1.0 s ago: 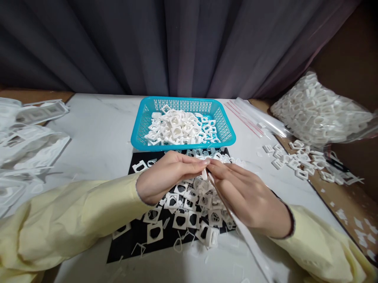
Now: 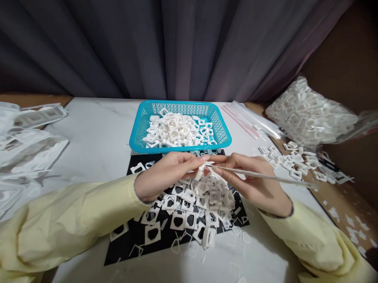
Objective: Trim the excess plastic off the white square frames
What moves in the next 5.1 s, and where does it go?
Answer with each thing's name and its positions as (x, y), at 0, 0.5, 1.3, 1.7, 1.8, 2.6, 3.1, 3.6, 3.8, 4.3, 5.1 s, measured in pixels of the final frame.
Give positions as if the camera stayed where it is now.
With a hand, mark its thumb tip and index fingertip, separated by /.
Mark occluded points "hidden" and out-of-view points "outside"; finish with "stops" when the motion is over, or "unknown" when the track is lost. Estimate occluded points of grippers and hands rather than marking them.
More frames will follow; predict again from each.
craft knife with long white handle: (260, 175) (271, 187) (275, 186) (271, 194) (271, 193) (270, 192) (265, 200) (270, 186) (274, 199) (249, 216) (308, 180)
white square plastic frame: (204, 168) (204, 156) (204, 165) (202, 165) (203, 165) (204, 168) (205, 168) (204, 167) (204, 168) (203, 168) (207, 180)
left hand: (210, 156)/(210, 174) (209, 158)/(204, 155) (206, 165)/(205, 162) (204, 163)/(195, 163) (202, 164)/(194, 163) (200, 169)/(199, 166) (199, 169)/(202, 166) (199, 170)/(202, 166) (200, 171)/(201, 167) (200, 171)/(198, 167) (211, 173)/(203, 173)
right hand: (217, 173)/(227, 182) (226, 171)/(225, 175) (224, 174)/(229, 184) (223, 178)/(217, 174) (224, 178)/(216, 172) (221, 174)/(219, 178) (219, 173)/(215, 176) (221, 172)/(230, 182) (221, 178)/(224, 185) (217, 180)/(213, 186) (253, 164)/(249, 162)

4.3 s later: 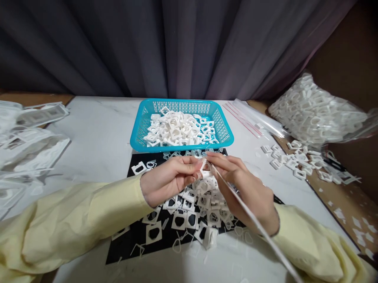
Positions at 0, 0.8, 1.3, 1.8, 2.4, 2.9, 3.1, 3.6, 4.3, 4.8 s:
craft knife with long white handle: (253, 218) (316, 181) (261, 189) (254, 187) (294, 189) (307, 199) (285, 219) (253, 212) (289, 202) (273, 216)
pink-handled thread snips: hidden (247, 181) (247, 181) (246, 173) (278, 161) (279, 163) (254, 188) (232, 180) (245, 162) (227, 175)
white square plastic frame: (204, 167) (209, 180) (214, 189) (211, 184) (211, 181) (197, 177) (199, 176) (207, 186) (212, 173) (208, 162)
left hand: (202, 170)/(199, 167) (213, 172)/(205, 173) (216, 181)/(215, 183) (215, 179)/(215, 179) (220, 189)/(212, 181) (210, 166)/(208, 180) (210, 165)/(210, 179) (218, 183)/(219, 192) (216, 169)/(217, 185) (208, 158)/(217, 163)
right hand: (219, 180)/(215, 187) (257, 164)/(252, 161) (259, 183)/(253, 175) (256, 184)/(244, 177) (276, 172)/(262, 157) (274, 190)/(259, 157) (243, 211)/(239, 177) (217, 193)/(220, 182) (245, 171)/(244, 167) (226, 184)/(232, 189)

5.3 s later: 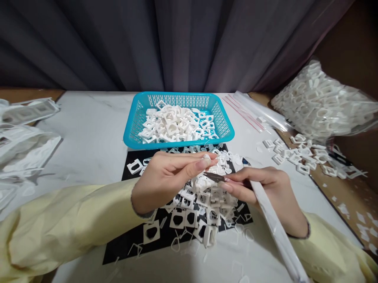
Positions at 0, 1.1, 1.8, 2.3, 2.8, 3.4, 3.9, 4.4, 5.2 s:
craft knife with long white handle: (273, 220) (273, 225) (275, 222) (274, 224) (276, 223) (277, 224) (285, 223) (244, 200) (254, 190)
pink-handled thread snips: (223, 179) (224, 181) (223, 181) (223, 182) (224, 181) (223, 182) (226, 180) (225, 184) (236, 178)
white square plastic frame: (206, 164) (207, 166) (207, 167) (207, 167) (208, 167) (208, 167) (207, 163) (182, 127) hidden
left hand: (206, 163)/(216, 164) (207, 167)/(215, 166) (207, 167)/(218, 169) (208, 168)/(220, 171) (208, 170)/(219, 173) (209, 168)/(220, 171) (205, 163)/(214, 165) (182, 138)/(185, 124) (202, 193)/(203, 180)
right hand: (222, 188)/(227, 189) (226, 190)/(231, 191) (224, 191)/(230, 191) (224, 190)/(232, 194) (225, 188)/(234, 194) (225, 190)/(231, 193) (228, 188)/(236, 193) (224, 190)/(228, 186) (242, 183)/(242, 181)

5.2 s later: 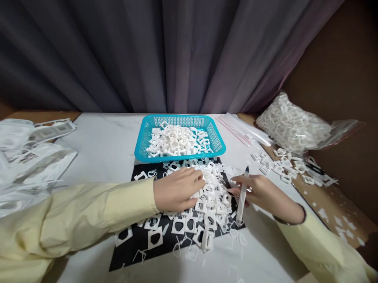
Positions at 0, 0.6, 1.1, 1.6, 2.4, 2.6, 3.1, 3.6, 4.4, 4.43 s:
craft knife with long white handle: (243, 195) (211, 197) (208, 201) (225, 199) (217, 184) (228, 174) (261, 165) (249, 195) (222, 222) (221, 221)
white square plastic frame: hidden hidden (198, 190) (204, 182) (201, 172) (198, 170) (194, 169) (193, 170) stops
left hand: (200, 198)/(201, 188) (203, 111)/(204, 114) (189, 161)/(180, 168) (198, 185)/(208, 180) (205, 164)/(199, 174) (202, 162)/(196, 170) (201, 162)/(195, 174) (200, 161)/(195, 174) (199, 160)/(198, 173) (199, 159)/(198, 173)
right hand: (232, 189)/(233, 188) (202, 196)/(200, 184) (199, 199)/(195, 188) (206, 189)/(204, 179) (202, 175)/(207, 169) (215, 158)/(213, 159) (220, 165)/(220, 163) (214, 181)/(215, 185) (208, 188)/(204, 188) (208, 189)/(204, 188)

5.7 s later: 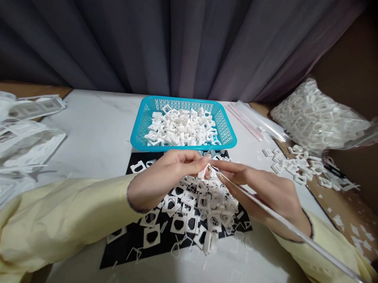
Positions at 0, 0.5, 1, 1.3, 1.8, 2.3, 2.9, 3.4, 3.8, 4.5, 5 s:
craft knife with long white handle: (281, 220) (269, 228) (238, 236) (234, 225) (296, 212) (285, 227) (254, 241) (266, 219) (298, 204) (282, 227) (239, 250)
left hand: (211, 159)/(208, 177) (212, 161)/(210, 176) (211, 157)/(209, 173) (212, 161)/(210, 177) (212, 161)/(205, 180) (210, 165)/(204, 182) (212, 157)/(208, 178) (213, 162)/(210, 181) (215, 162)/(203, 183) (214, 165)/(204, 182) (212, 165)/(211, 177)
right hand: (229, 183)/(230, 193) (235, 184)/(222, 194) (220, 194)/(214, 191) (225, 185)/(218, 188) (232, 185)/(238, 192) (229, 187)/(232, 197) (234, 197)/(221, 198) (232, 175)/(228, 184) (232, 184)/(242, 194) (234, 188)/(238, 202) (222, 204)/(216, 199)

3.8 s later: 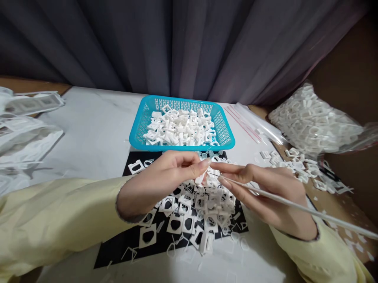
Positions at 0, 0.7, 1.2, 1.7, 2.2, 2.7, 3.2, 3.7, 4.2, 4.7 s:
craft knife with long white handle: (292, 204) (277, 227) (235, 249) (233, 235) (302, 184) (291, 192) (297, 191) (292, 200) (291, 192) (294, 191)
white square plastic frame: (206, 175) (204, 177) (201, 173) (201, 169) (205, 174) (209, 181) (217, 162) (215, 179) stops
left hand: (213, 162)/(201, 183) (212, 165)/(202, 182) (210, 165)/(208, 177) (209, 154)/(211, 169) (213, 163)/(208, 181) (219, 168)/(219, 186) (217, 163)/(213, 166) (216, 173)/(211, 183) (215, 178)/(209, 185) (217, 174)/(211, 184)
right hand: (229, 184)/(238, 194) (231, 188)/(234, 202) (219, 204)/(213, 199) (219, 190)/(214, 191) (240, 164)/(249, 176) (224, 186)/(237, 197) (239, 176)/(243, 185) (230, 184)/(235, 191) (228, 180)/(239, 193) (232, 180)/(249, 196)

